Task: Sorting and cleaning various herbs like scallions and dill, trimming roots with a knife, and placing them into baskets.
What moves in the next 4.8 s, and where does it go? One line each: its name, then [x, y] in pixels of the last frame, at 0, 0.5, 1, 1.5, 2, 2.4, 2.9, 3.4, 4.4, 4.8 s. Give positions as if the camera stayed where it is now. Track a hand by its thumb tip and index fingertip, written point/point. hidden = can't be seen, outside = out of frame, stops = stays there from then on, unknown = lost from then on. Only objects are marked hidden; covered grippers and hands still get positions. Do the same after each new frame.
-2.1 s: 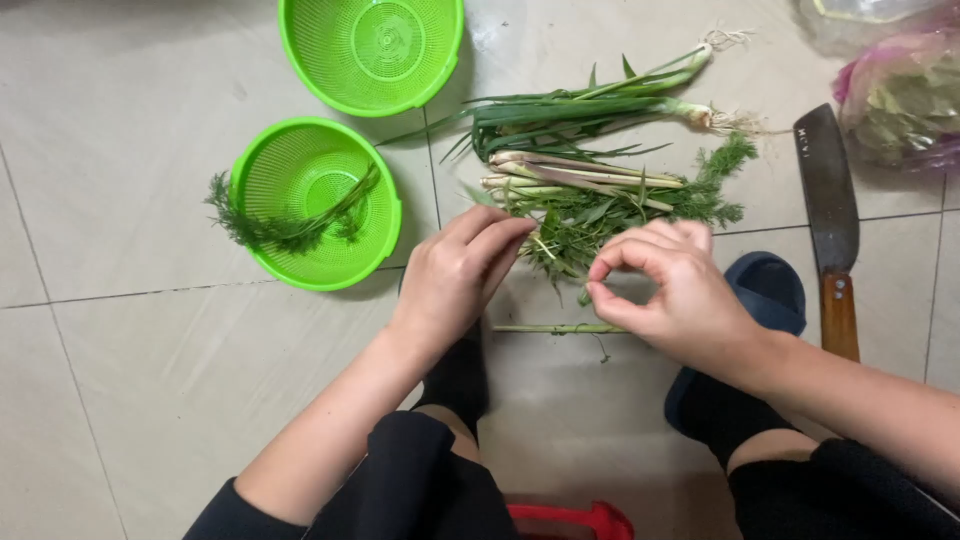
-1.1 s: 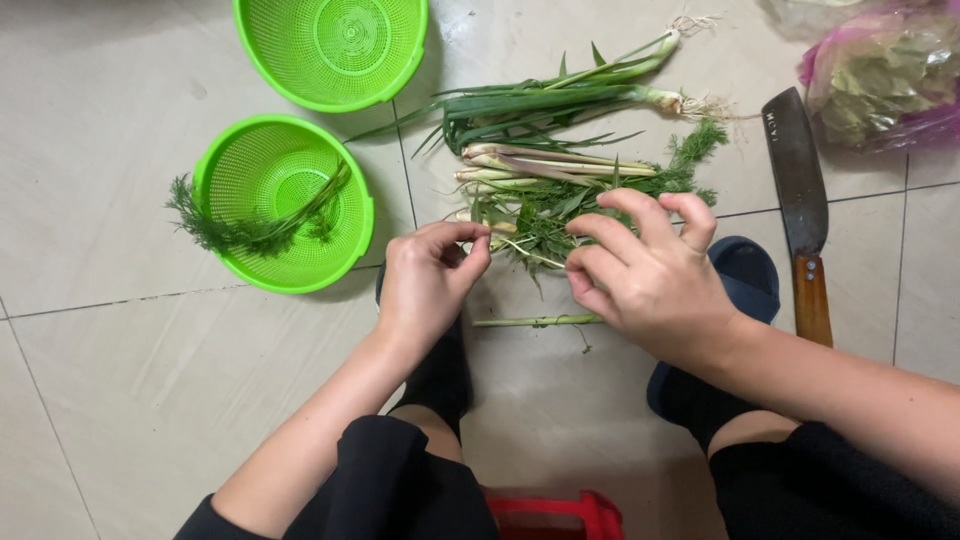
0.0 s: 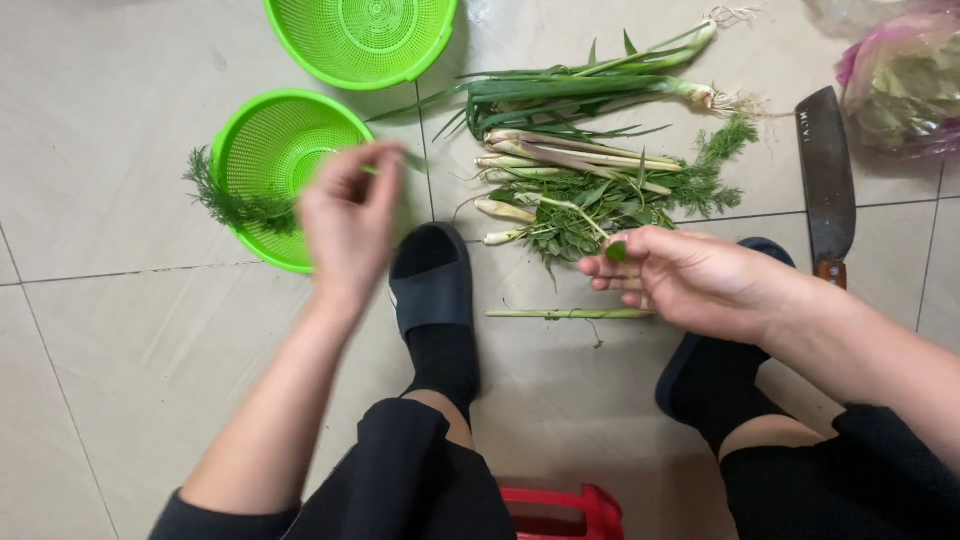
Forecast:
thin pale-stemmed herb sprig: [581, 216] [570, 255] [553, 287] [580, 332] [611, 322] stops
small leafy herb sprig: hidden hidden hidden hidden hidden [530, 189] [528, 155] [442, 126] [333, 209] [333, 209]
left hand: [390, 156]/[397, 144] [371, 208]/[372, 182] [558, 314]/[560, 306] [332, 183]/[322, 189] [479, 192]/[484, 191] [482, 204]/[482, 200] [444, 207]/[448, 201] [407, 218]/[408, 209] [523, 256]/[540, 236] [545, 259]/[560, 248]
right hand: [614, 245]/[600, 260] [594, 277]/[582, 283] [566, 302]/[564, 293] [616, 348]/[611, 332] [605, 224]/[606, 207] [630, 238]/[635, 229] [630, 240]/[631, 227] [632, 241]/[632, 230] [636, 228]/[639, 216] [596, 223]/[605, 219]

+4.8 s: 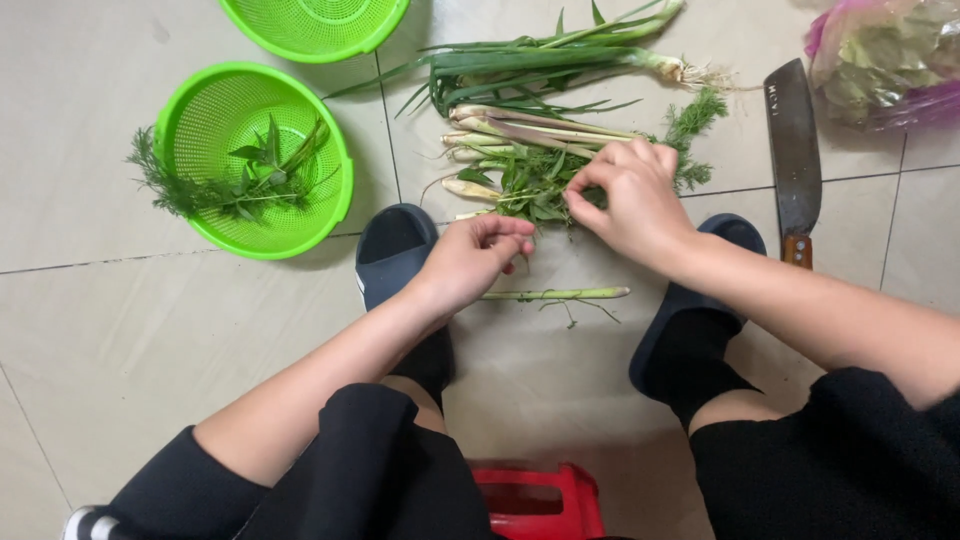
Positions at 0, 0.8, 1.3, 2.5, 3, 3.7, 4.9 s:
long small-leaved herb sprig: [555, 195] [568, 222] [560, 233] [544, 219] [548, 224] [568, 227] [572, 211]
left hand: [518, 240]/[533, 229] [488, 183]/[507, 174] [520, 208]/[525, 193] [524, 243]/[525, 233] [537, 232]/[544, 225] [412, 177]/[419, 169] [537, 250]/[560, 253]
right hand: [568, 202]/[578, 198] [587, 204]/[573, 213] [576, 232]/[564, 238] [559, 213]/[553, 202] [562, 212]/[565, 209] [595, 177]/[591, 176] [607, 144]/[601, 147]

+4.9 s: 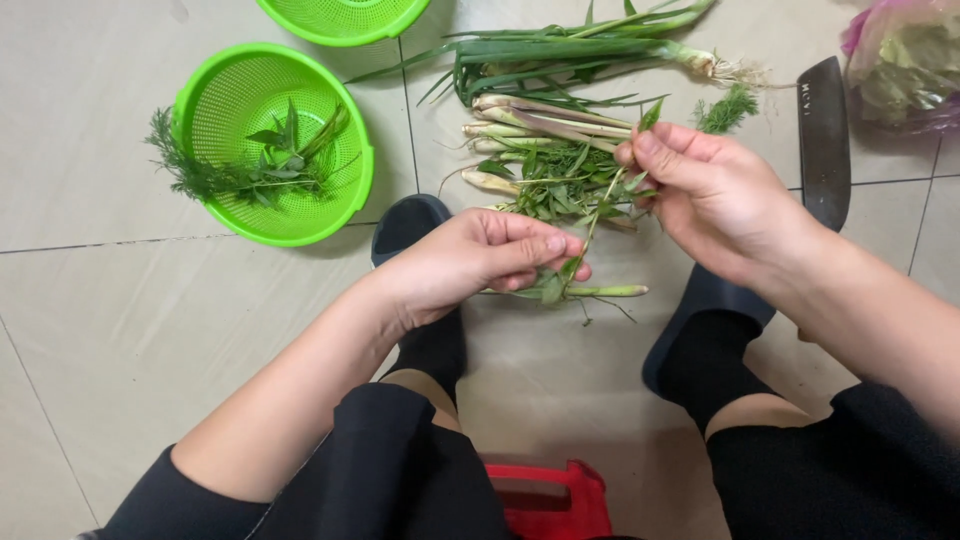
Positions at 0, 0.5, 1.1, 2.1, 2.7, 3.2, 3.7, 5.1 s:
long small-leaved herb sprig: [600, 210] [599, 203] [602, 202] [572, 176] [606, 251] [539, 292] [511, 284] [445, 320]
left hand: [564, 249]/[586, 253] [563, 252]/[584, 239] [563, 255]/[571, 263] [506, 184]/[511, 177] [501, 265]/[490, 259] [389, 194]/[391, 190] [294, 187]/[282, 141] [573, 232]/[581, 219]
right hand: [638, 142]/[632, 145] [640, 143]/[639, 141] [650, 134]/[655, 125] [630, 179]/[630, 182] [616, 239]/[616, 234] [565, 282]/[566, 283] [555, 293]/[574, 284] [618, 179]/[599, 176]

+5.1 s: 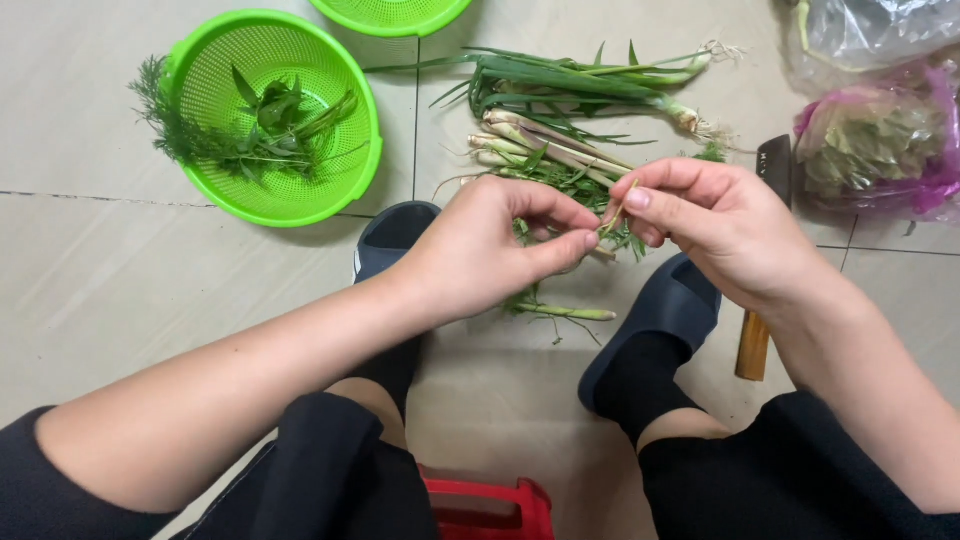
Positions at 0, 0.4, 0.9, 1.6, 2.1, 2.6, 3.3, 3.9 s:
pale green lemongrass stalk: [555, 310] [555, 310] [555, 310] [555, 310] [555, 310] [526, 307] [621, 241] [547, 316]
leafy-tipped herb sprig: [607, 222] [579, 226] [561, 251] [283, 159] [292, 146] [289, 151] [283, 159] [283, 159]
left hand: [596, 242]/[599, 233] [555, 206]/[570, 222] [560, 247]/[570, 252] [419, 174]/[420, 170] [298, 164]/[291, 120] [348, 171]/[341, 105] [382, 207]/[381, 147] [530, 341]/[548, 310]
right hand: [632, 202]/[613, 197] [611, 204]/[599, 198] [628, 181]/[619, 175] [569, 245]/[562, 238] [558, 312]/[553, 282] [577, 325]/[584, 300] [688, 234]/[666, 228] [571, 322]/[559, 319]

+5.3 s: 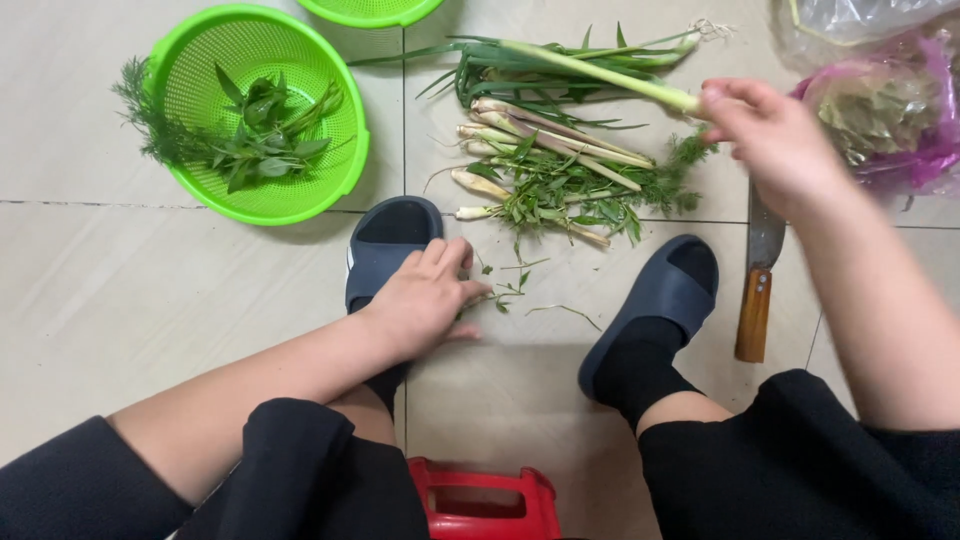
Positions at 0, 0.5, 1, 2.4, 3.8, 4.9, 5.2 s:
pale green lemongrass stalk: [607, 77] [694, 35] stops
long branching broad-leaved herb sprig: hidden [540, 186] [577, 217] [439, 223] [367, 162] [389, 159] [374, 146]
left hand: [478, 337]/[484, 290] [479, 288]/[488, 274] [498, 169]/[512, 159] [349, 153]/[355, 146] [312, 116]/[315, 103] [276, 126]/[274, 140] [285, 128]/[291, 118]
right hand: [705, 101]/[700, 92] [545, 180]/[547, 170] [602, 167]/[589, 163] [408, 197]/[411, 204] [348, 163]/[356, 163] [386, 159]/[388, 170] [364, 138]/[370, 145]

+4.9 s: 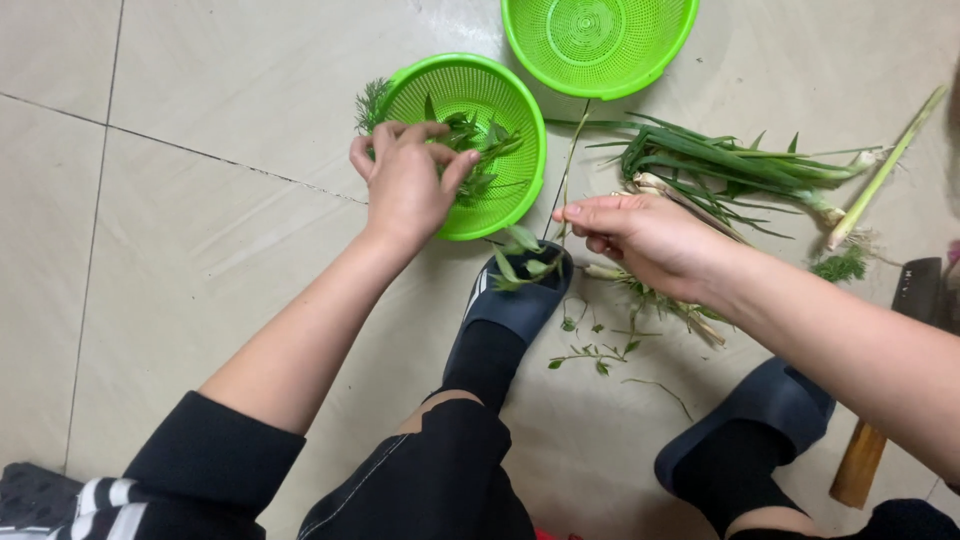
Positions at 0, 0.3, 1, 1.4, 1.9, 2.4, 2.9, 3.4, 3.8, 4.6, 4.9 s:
long branching broad-leaved herb sprig: [564, 210] [558, 197] [537, 211] [552, 182] [572, 167] [574, 162] [581, 167] [608, 160] [619, 161] [679, 149] [659, 374]
left hand: [471, 158]/[461, 168] [489, 164]/[492, 156] [542, 180]/[538, 172] [553, 195]/[555, 185] [470, 186]/[468, 139] [541, 194]/[540, 188] [547, 197]/[553, 194] [561, 183]/[563, 176] [568, 193]/[572, 185] [497, 162]/[501, 158] [438, 133]/[443, 137]
right hand: [563, 210]/[557, 219] [556, 189]/[551, 195] [534, 211]/[531, 205] [547, 179]/[549, 174] [567, 158]/[565, 163] [581, 139]/[574, 151] [558, 175]/[562, 181] [578, 165]/[577, 160] [583, 169]/[582, 170] [600, 178]/[599, 187] [645, 353]/[633, 354]

